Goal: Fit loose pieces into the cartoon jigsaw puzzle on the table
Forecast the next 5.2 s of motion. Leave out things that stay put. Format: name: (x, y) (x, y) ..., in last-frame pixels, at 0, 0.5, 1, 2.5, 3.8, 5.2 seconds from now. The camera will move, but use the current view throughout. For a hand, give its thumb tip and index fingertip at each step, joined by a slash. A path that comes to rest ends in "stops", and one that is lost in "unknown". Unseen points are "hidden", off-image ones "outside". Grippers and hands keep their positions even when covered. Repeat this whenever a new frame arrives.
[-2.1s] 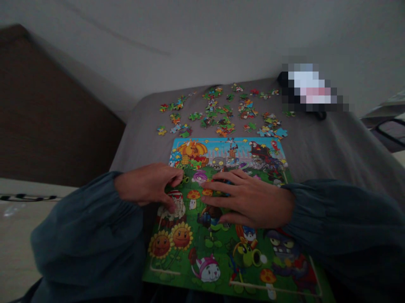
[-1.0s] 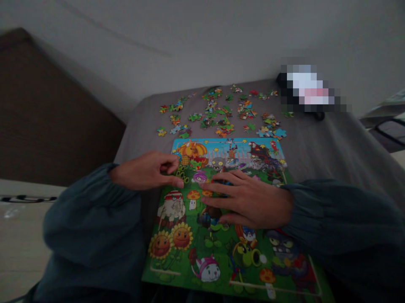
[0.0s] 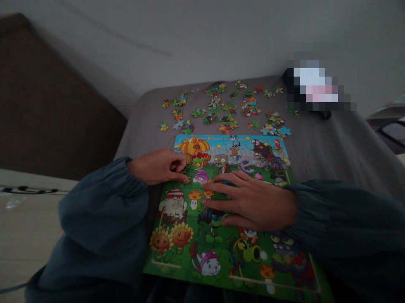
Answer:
left hand: (189, 182)/(175, 173) (189, 181)/(176, 172) (188, 176)/(176, 170) (187, 179)/(175, 172) (187, 175)/(174, 168) (173, 108)/(170, 112)
right hand: (222, 227)/(204, 205) (222, 227)/(204, 204) (222, 227)/(203, 201) (222, 227)/(203, 203) (221, 228)/(200, 201) (252, 133)/(246, 126)

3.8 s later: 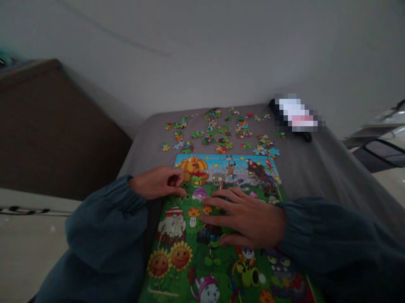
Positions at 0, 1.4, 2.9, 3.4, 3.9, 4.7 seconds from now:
orange and blue puzzle piece: (242, 125) (242, 125) (242, 125) (242, 125) (239, 125) (215, 175)
left hand: (188, 194)/(175, 187) (176, 132)/(173, 134) (188, 136)/(190, 126) (179, 139)/(183, 133) (181, 143)/(185, 137) (213, 179)/(216, 180)
right hand: (220, 248)/(200, 220) (247, 154)/(241, 147) (246, 151)/(239, 146) (247, 129)/(243, 124) (240, 128)/(238, 126) (213, 179)/(218, 188)

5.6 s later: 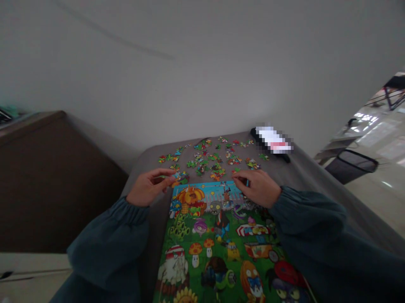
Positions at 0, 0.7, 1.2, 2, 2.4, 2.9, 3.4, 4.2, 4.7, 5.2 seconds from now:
orange and blue puzzle piece: (175, 177) (183, 187) (182, 185) (179, 187) stops
left hand: (178, 179)/(175, 174) (183, 188)/(185, 187) (182, 186)/(187, 184) (180, 187)/(181, 189) (184, 192)/(181, 188) (186, 198)/(181, 190) (185, 197)/(178, 193) (184, 193)/(178, 189) (184, 191)/(179, 186) (183, 194)/(180, 185)
right hand: (235, 180)/(231, 181) (232, 186)/(228, 188) stops

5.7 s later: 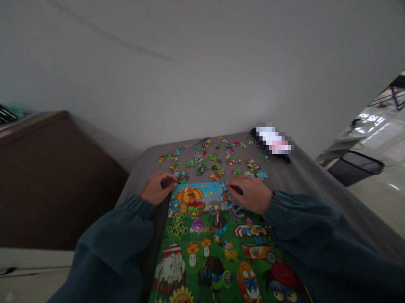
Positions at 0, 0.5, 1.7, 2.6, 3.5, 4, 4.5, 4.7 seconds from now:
green and purple puzzle piece: (183, 178) (183, 178) (179, 177) (208, 194) (209, 224) (210, 218) (210, 203) (211, 205)
left hand: (176, 183)/(176, 181) (182, 173)/(183, 170) (181, 174)/(179, 173) (208, 194)/(203, 195) (213, 220)/(204, 233) (213, 212)/(207, 228) (210, 202)/(210, 215) (212, 205)/(212, 220)
right hand: (229, 188)/(226, 189) (227, 189)/(224, 191) (228, 190)/(225, 192) (211, 213)/(210, 208) (216, 231)/(212, 231) (216, 231)/(216, 229) (214, 205)/(212, 205) (215, 204)/(211, 205)

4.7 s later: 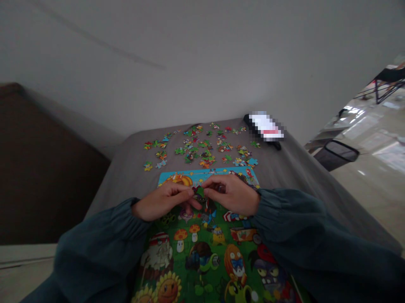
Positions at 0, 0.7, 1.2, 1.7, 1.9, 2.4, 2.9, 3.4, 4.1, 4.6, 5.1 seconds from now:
green and purple puzzle piece: (199, 193) (236, 157) (238, 153) (244, 149) stops
yellow and green puzzle piece: (147, 167) (147, 167) (147, 167) (147, 167) (147, 167) (147, 167) (147, 167) (147, 167) (146, 167) (204, 212) (220, 228)
left hand: (199, 193)/(201, 208) (186, 175)/(188, 179) (160, 164)/(161, 161) (164, 166)/(167, 163) (164, 166)/(167, 163) (159, 165)/(162, 161) (147, 162)/(148, 155) (136, 162)/(141, 154) (151, 170)/(148, 166) (204, 215)/(205, 214) (219, 228)/(221, 228)
right hand: (204, 192)/(200, 193) (238, 156)/(234, 156) (242, 150)/(239, 150) (213, 171)/(207, 164) (215, 169)/(210, 162) (219, 167)/(216, 160) stops

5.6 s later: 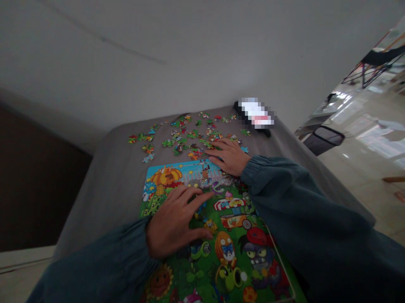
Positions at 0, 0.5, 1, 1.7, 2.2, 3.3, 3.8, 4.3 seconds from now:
left hand: (214, 239)/(214, 196) (203, 224)/(209, 201) (202, 218)/(205, 204) (193, 201)/(192, 190) (156, 167)/(153, 167) (135, 158)/(135, 157) (131, 156)/(131, 153) unknown
right hand: (210, 158)/(205, 152) (210, 158)/(205, 152) (210, 158)/(205, 152) (211, 158)/(205, 152) (199, 222)/(194, 201) (198, 219)/(197, 217) (198, 218)/(203, 214) (200, 218)/(203, 213)

